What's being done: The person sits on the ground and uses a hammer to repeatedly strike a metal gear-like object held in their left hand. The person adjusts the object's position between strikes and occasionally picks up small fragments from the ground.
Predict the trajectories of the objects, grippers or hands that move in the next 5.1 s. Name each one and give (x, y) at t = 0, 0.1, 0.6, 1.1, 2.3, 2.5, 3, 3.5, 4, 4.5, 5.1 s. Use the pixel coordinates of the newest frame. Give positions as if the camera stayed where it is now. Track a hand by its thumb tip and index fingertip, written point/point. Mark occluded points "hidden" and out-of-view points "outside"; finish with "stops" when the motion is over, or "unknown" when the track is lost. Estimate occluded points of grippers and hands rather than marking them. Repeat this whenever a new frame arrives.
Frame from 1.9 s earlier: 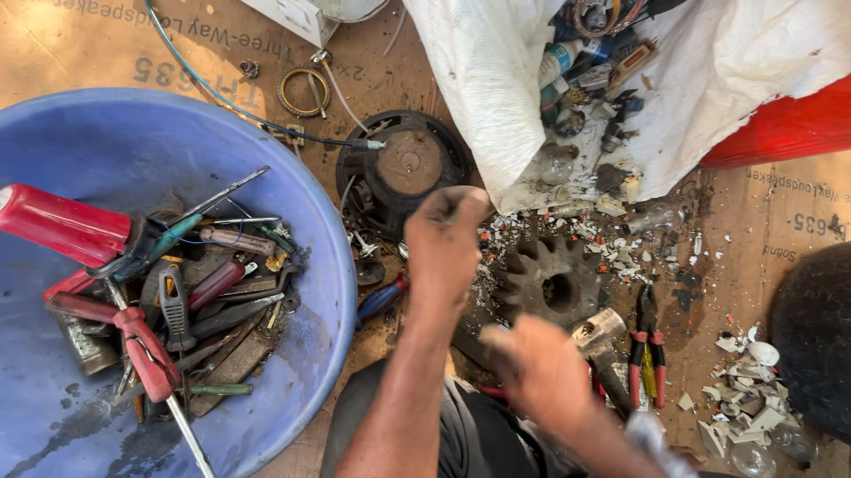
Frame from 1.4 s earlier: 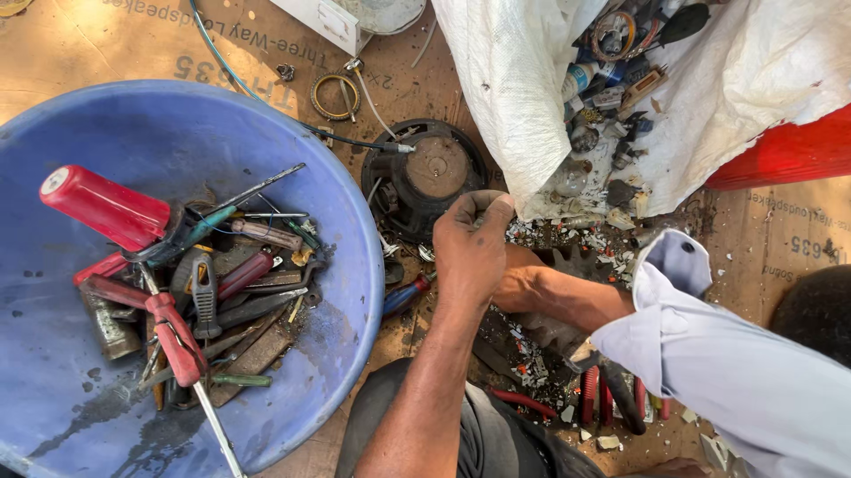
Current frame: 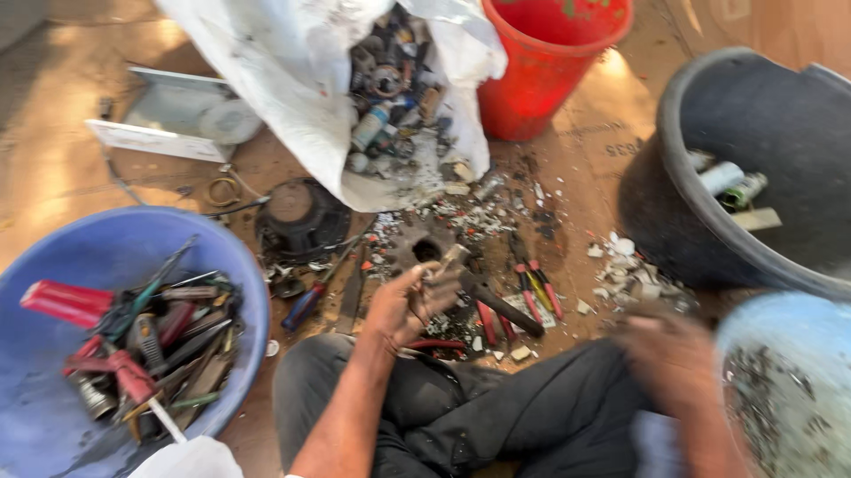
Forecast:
metal hammer: (481, 289) (481, 289) (481, 289) (481, 289) (481, 289) (481, 289) (481, 289) (481, 289) (481, 289) (481, 289) (476, 307)
left hand: (416, 269)/(438, 265) (420, 273)/(447, 275) (430, 289)/(451, 281) (451, 305)/(454, 272) (413, 289)/(422, 282) (404, 278)/(413, 280) (411, 280)/(416, 277) (344, 287)/(334, 285) (322, 281)/(336, 270) (323, 266)/(321, 266) (357, 250)/(347, 248)
right hand: (634, 341)/(633, 329) (727, 344)/(724, 334) (538, 339)/(538, 312) (453, 309)/(455, 285) (497, 288)/(464, 270) (500, 293)/(473, 272) (487, 296)/(487, 288) (330, 240)/(323, 221) (367, 242)/(369, 220) (675, 362)/(695, 347) (483, 320)/(492, 292)

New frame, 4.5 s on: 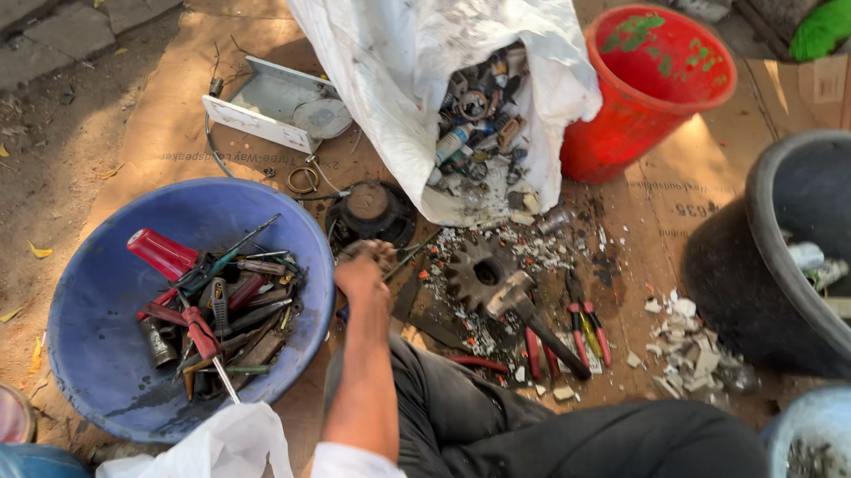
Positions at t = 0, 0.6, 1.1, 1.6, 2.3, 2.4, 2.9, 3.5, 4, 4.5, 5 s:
metal hammer: (531, 319) (524, 304) (601, 266) (647, 272) (591, 305) (586, 305) (588, 292) (586, 301) (576, 299) (550, 285) (534, 248)
small dark cylindrical metal part: hidden hidden hidden (565, 226) (448, 252) (449, 254) (453, 255) (456, 267) (458, 279) (435, 227) (414, 219)
left hand: (370, 241)/(368, 241) (411, 230)/(399, 226) (551, 223)/(546, 220) (561, 234)/(560, 220) (453, 285)/(466, 266) (456, 289)/(473, 271) (455, 285)/(460, 271) (434, 312)/(430, 313) (455, 291)/(456, 285) (454, 232)/(450, 221) (426, 230)/(420, 206)
right hand: (725, 392)/(748, 380) (526, 319)/(539, 292) (574, 288)/(572, 283) (612, 282)/(612, 285) (566, 291)/(573, 297) (564, 291)/(570, 297) (559, 290)/(565, 296) (556, 293)/(562, 296) (542, 302)/(542, 306) (529, 310)/(532, 312) (504, 287)/(517, 272)

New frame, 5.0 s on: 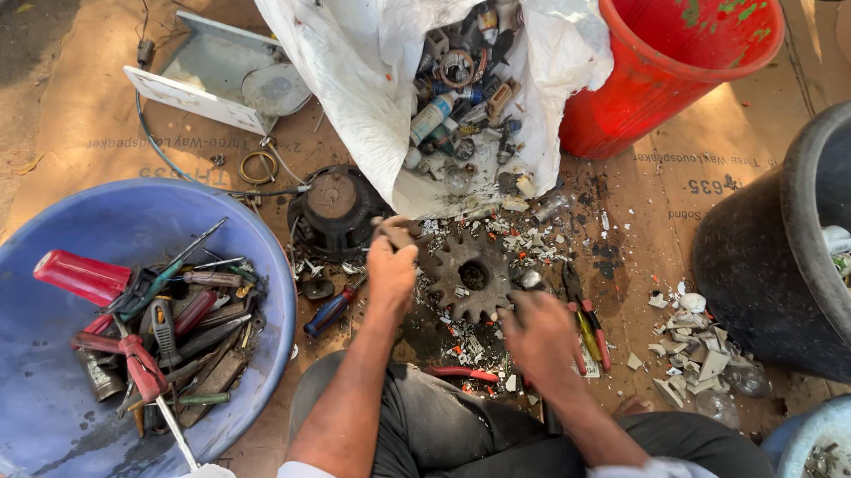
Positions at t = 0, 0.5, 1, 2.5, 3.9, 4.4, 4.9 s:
metal hammer: (532, 295) (532, 295) (532, 295) (532, 295) (540, 347) (532, 345) (547, 340)
small dark cylindrical metal part: (396, 236) (436, 256) (462, 274) (466, 271) (463, 278) stops
left hand: (411, 249)/(403, 221) (440, 265)/(444, 247) (461, 283)/(470, 262) (461, 284)/(475, 262) (462, 294)/(469, 281) (456, 297)/(466, 279) (452, 301)/(468, 276)
right hand: (499, 314)/(514, 296) (460, 303)/(456, 280) (463, 302)/(461, 283) (463, 298)/(463, 285) (523, 293)/(529, 270) (508, 344)/(544, 322) (528, 323)/(528, 325)

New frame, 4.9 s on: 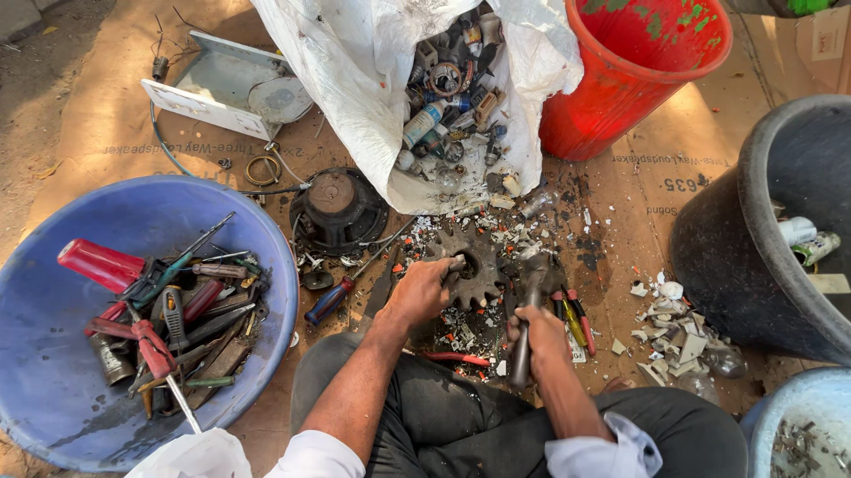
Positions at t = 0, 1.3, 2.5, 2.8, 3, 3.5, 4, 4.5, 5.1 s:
metal hammer: (531, 305) (536, 296) (539, 290) (524, 276) (504, 276) (499, 293) (544, 306) (537, 320) (536, 318)
left hand: (447, 286)/(462, 262) (453, 273)/(454, 266) (444, 287)/(462, 260) (445, 288)/(463, 261) (444, 291)/(460, 265) (441, 289)/(453, 277) (425, 269)/(420, 272) (441, 315)/(438, 318) (440, 291)/(440, 282)
right hand: (520, 309)/(520, 311) (522, 312)/(524, 308) (528, 323)/(528, 299) (535, 330)/(547, 277) (520, 321)/(525, 266) (518, 330)/(526, 278) (533, 313)/(533, 313) (522, 317)/(527, 318) (519, 318)/(524, 319)

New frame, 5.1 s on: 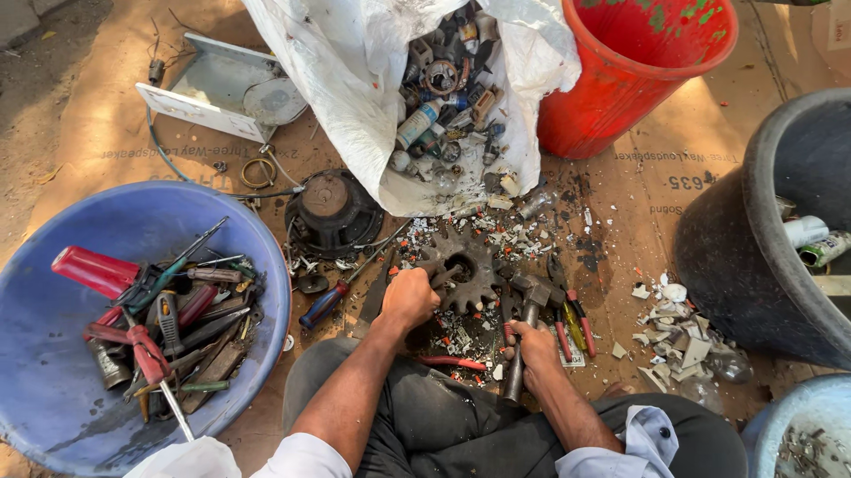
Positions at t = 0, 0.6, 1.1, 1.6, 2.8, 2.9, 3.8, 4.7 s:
metal hammer: (528, 321) (527, 320) (527, 319) (527, 320) (535, 258) (564, 258) (507, 276) (507, 288)
small dark cylindrical metal part: (447, 276) (419, 247) (445, 251) (447, 254) (459, 265) (459, 267) (458, 267) hidden
left hand: (431, 293)/(432, 284) (433, 252)/(445, 239) (460, 257)/(467, 247) (461, 260)/(468, 250) (446, 283)/(464, 262) (447, 285)/(465, 263) (447, 287)/(463, 269) (449, 295)/(464, 280)
right hand: (513, 320)/(518, 322) (513, 320)/(519, 322) (513, 322)/(520, 320) (513, 323)/(518, 321) (534, 312)/(557, 253) (549, 309)/(587, 253) (522, 326)/(536, 272) (522, 332)/(533, 283)

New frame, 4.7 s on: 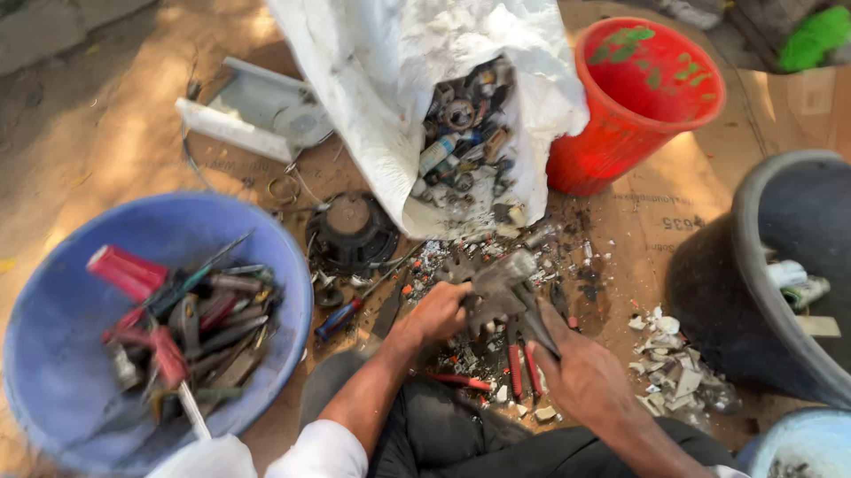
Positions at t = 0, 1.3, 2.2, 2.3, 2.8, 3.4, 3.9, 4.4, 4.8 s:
metal hammer: (523, 305) (545, 314) (517, 327) (516, 337) (512, 351) (567, 337) (556, 336) (555, 336) (545, 350)
small dark cylindrical metal part: hidden (473, 294) hidden hidden hidden (435, 269) (458, 282) (474, 296) (473, 304)
left hand: (459, 311)/(475, 298) (459, 319)/(479, 300) (459, 318)/(476, 298) (461, 317)/(477, 299) (467, 329)/(477, 327) (446, 282)/(444, 270) (462, 297)/(460, 279) (459, 311)/(466, 295) (458, 310)/(456, 302)
right hand: (536, 347)/(547, 302) (556, 373)/(574, 314) (547, 361)/(555, 333) (534, 370)/(545, 321) (531, 364)/(552, 343) (565, 339)/(562, 337) (553, 335)/(549, 331) (548, 342)/(548, 334) (541, 392)/(565, 343)

